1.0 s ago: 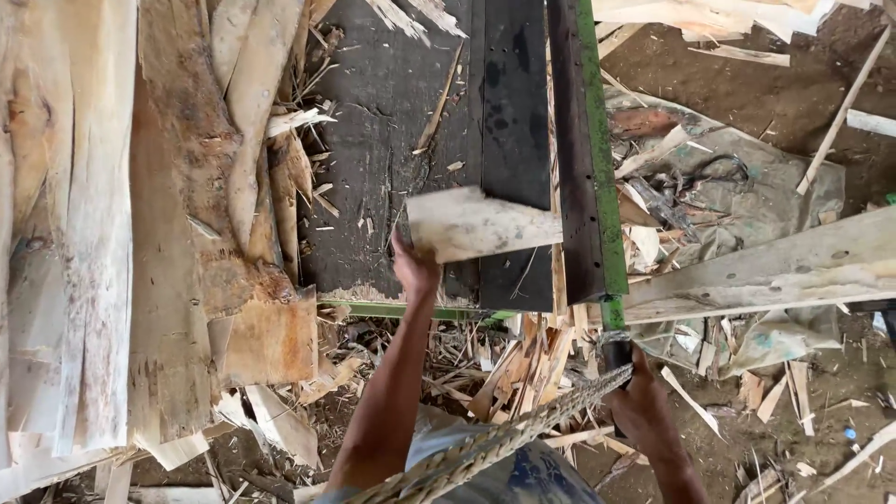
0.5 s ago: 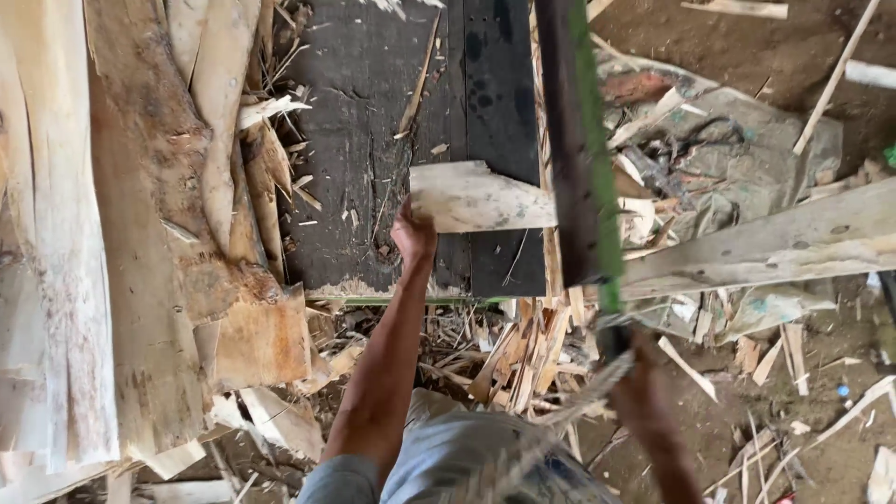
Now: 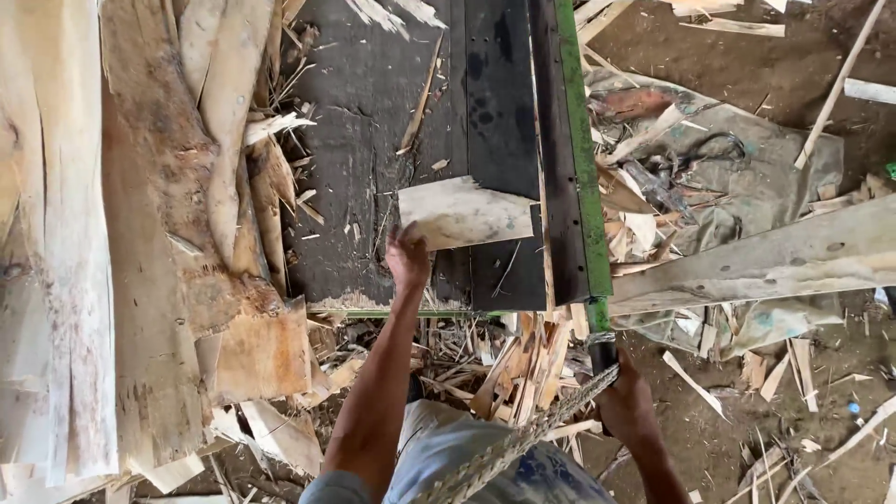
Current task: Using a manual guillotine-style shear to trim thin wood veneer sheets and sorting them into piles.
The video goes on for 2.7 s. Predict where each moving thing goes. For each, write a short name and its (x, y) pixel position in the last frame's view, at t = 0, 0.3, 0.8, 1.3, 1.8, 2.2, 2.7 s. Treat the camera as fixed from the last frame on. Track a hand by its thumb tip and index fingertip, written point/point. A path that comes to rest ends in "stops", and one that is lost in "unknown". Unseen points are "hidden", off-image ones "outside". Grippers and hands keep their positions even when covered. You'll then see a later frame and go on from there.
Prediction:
small pale veneer piece: (463, 214) (471, 211) (501, 214) (517, 217) (480, 223) (105, 131) hidden
green shear blade lever with rope: (574, 168) (584, 161) (583, 157) (581, 156) (548, 168) (559, 128) (556, 112)
left hand: (420, 239)/(413, 219) (423, 236)/(422, 227) (490, 253)/(491, 253) (503, 256)/(507, 268) (480, 275)/(478, 285) (169, 256)/(216, 235) (366, 343)/(374, 341)
right hand: (583, 374)/(596, 353) (595, 382)/(608, 355) (597, 383)/(609, 350) (600, 383)/(611, 348) (557, 374)/(576, 351) (576, 389)/(591, 369) (602, 363)/(610, 340)

